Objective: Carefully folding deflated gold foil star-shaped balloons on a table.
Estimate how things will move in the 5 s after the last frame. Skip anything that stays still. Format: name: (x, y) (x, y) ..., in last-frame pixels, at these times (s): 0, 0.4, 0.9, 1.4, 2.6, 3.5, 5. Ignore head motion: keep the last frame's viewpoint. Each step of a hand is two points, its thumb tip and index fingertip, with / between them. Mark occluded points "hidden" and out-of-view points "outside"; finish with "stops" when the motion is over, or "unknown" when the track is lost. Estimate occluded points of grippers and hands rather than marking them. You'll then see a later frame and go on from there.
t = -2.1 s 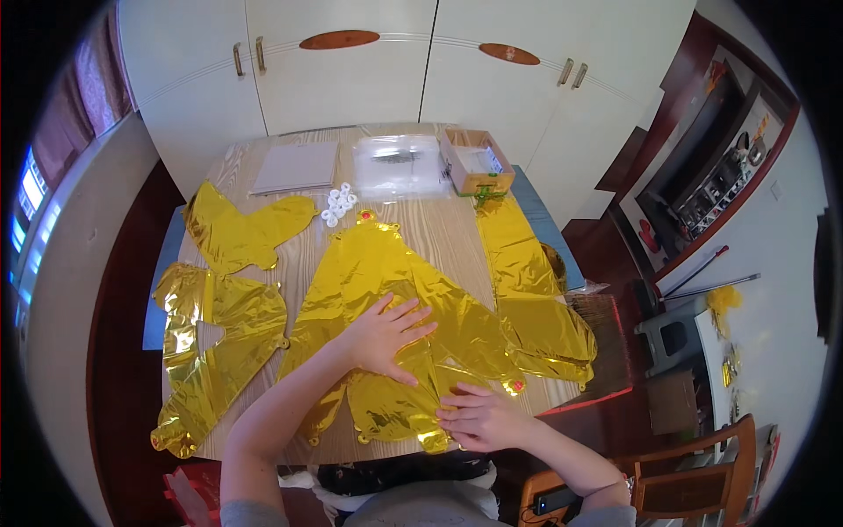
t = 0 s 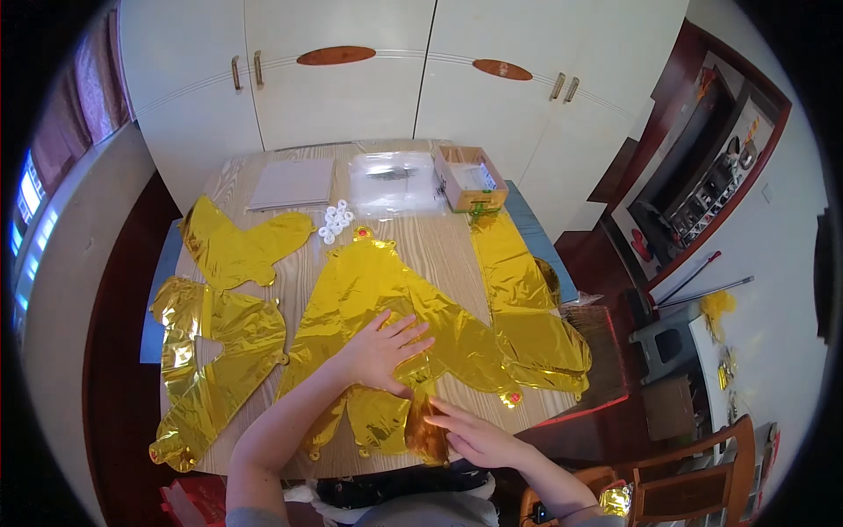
right hand: (444, 443)/(429, 418) (438, 436)/(431, 410) (436, 443)/(432, 393) (438, 448)/(427, 380) (432, 448)/(456, 398) (467, 413)/(475, 406) (447, 389)/(454, 368)

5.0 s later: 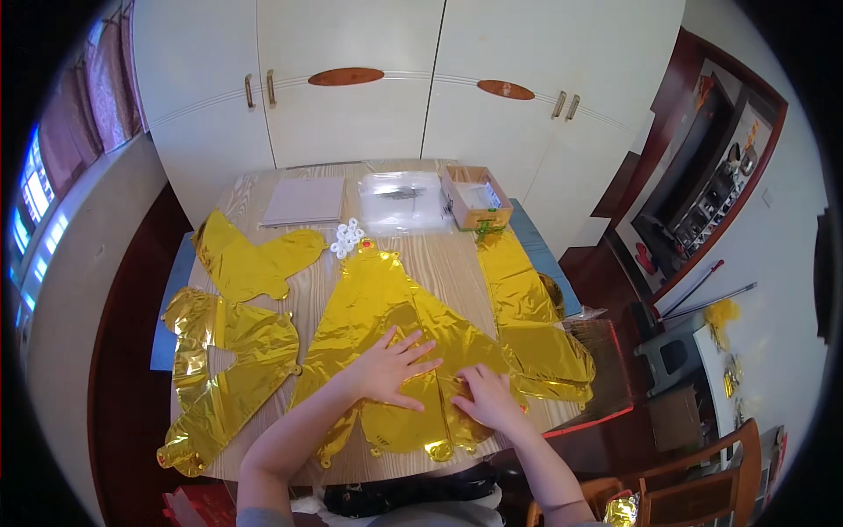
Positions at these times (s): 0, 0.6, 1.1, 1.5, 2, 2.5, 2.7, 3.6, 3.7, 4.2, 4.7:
right hand: (454, 399)/(461, 379) (444, 381)/(452, 376) (449, 383)/(454, 379) (449, 380)/(454, 377) (445, 384)/(448, 366) (429, 412)/(429, 386) (442, 405)/(446, 378) (456, 420)/(463, 389) (424, 426)/(428, 406) (452, 421)/(448, 398) (435, 435)/(433, 401)

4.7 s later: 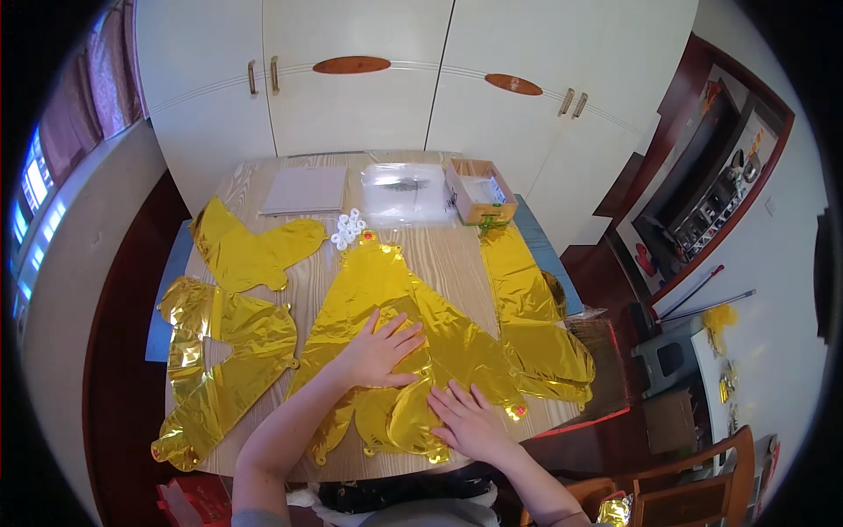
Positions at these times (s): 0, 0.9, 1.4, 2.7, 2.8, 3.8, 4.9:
left hand: (413, 380)/(419, 337) (422, 413)/(428, 363) (418, 409)/(426, 361) (432, 423)/(433, 387) (433, 422)/(433, 388) (435, 436)/(432, 400) (414, 355)/(399, 332)
right hand: (434, 432)/(432, 398) (437, 445)/(425, 413) (449, 468)/(433, 443) (420, 337)/(413, 319) (419, 339)/(411, 319) (429, 349)/(433, 315) (422, 379)/(439, 359)

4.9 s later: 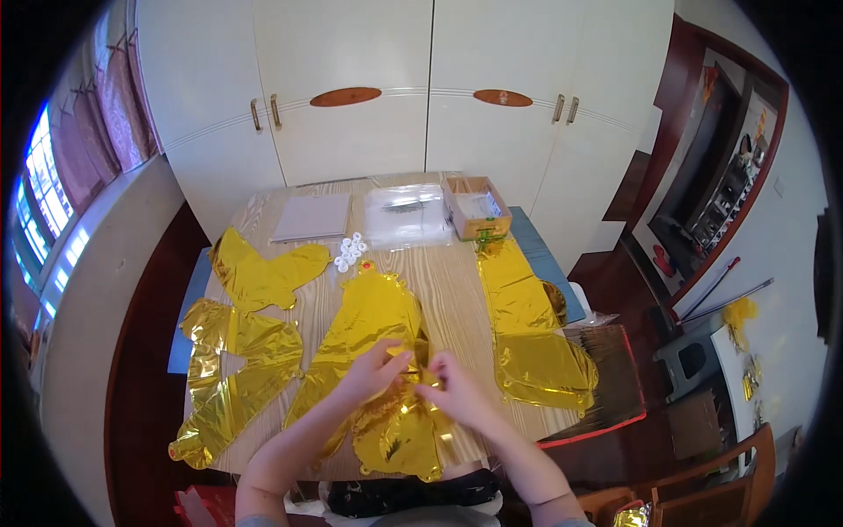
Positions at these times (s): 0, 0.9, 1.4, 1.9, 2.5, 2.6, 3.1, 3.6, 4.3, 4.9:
left hand: (409, 365)/(398, 345) (393, 372)/(388, 336) (417, 321)/(402, 312) (408, 312)/(401, 313) (427, 384)/(426, 354) (430, 386)/(426, 354) (423, 358)/(412, 306) (420, 373)/(412, 305) (428, 362)/(412, 303) (423, 333)/(411, 286)
right hand: (415, 388)/(432, 369) (446, 405)/(434, 397) (453, 416)/(439, 403) (448, 418)/(439, 406) (447, 417)/(441, 407) (448, 417)/(441, 408) (448, 418)/(443, 410) (438, 352)/(419, 344) (464, 404)/(442, 404) (467, 410)/(443, 409)

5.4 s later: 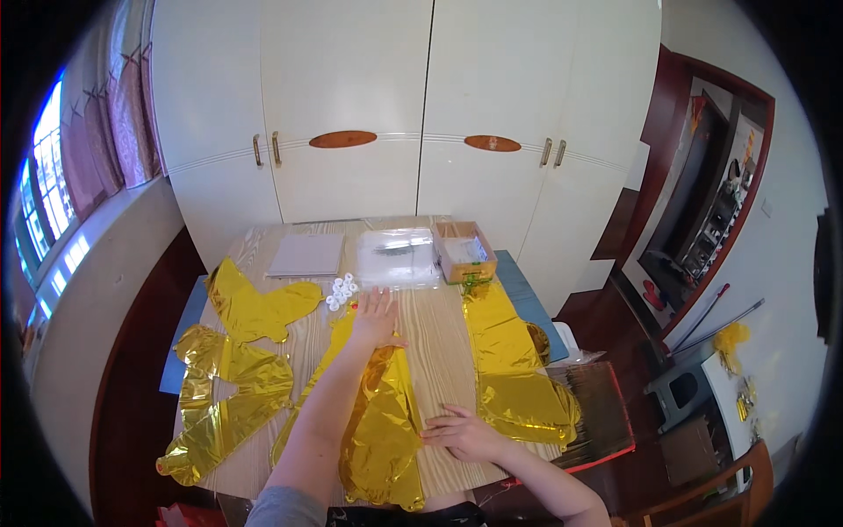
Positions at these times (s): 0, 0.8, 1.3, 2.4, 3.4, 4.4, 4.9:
gold foil star-shaped balloon: (374, 403) (367, 406) (377, 402) (377, 400) (376, 404) (388, 404) (393, 402)
left hand: (406, 347)/(394, 302) (339, 447)/(329, 394) (362, 441)/(349, 390) (346, 439)/(350, 412) (316, 455)/(281, 426) (360, 445)/(341, 414) (387, 425)/(378, 408)
right hand: (450, 442)/(425, 441) (403, 402)/(411, 372) (403, 406)/(414, 372) (405, 405)/(414, 373) (381, 408)/(374, 381) (374, 390)/(369, 365) (396, 409)/(400, 396)

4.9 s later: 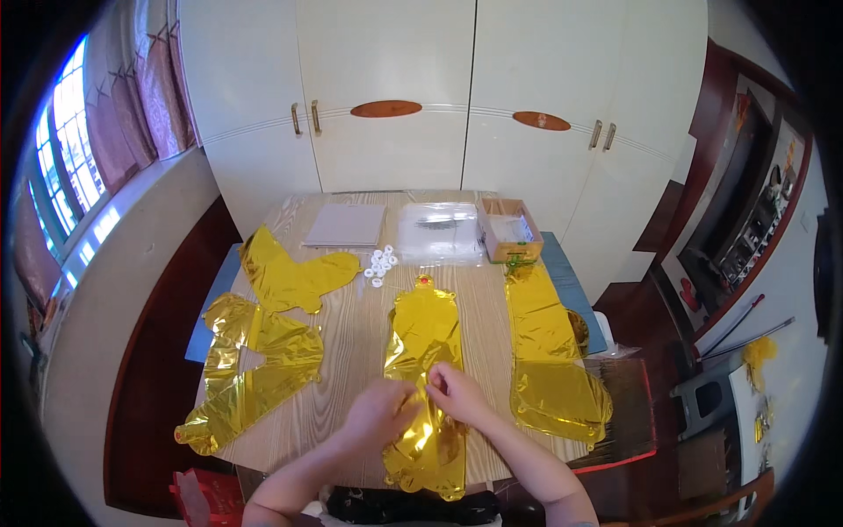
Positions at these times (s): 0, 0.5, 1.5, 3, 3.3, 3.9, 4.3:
left hand: (416, 407)/(409, 388) (400, 384)/(401, 349) (399, 372)/(393, 326) (394, 378)/(391, 316) (397, 368)/(395, 318) (393, 422)/(397, 358) unknown
right hand: (427, 390)/(432, 377) (428, 396)/(423, 390) (430, 398)/(427, 393) stops

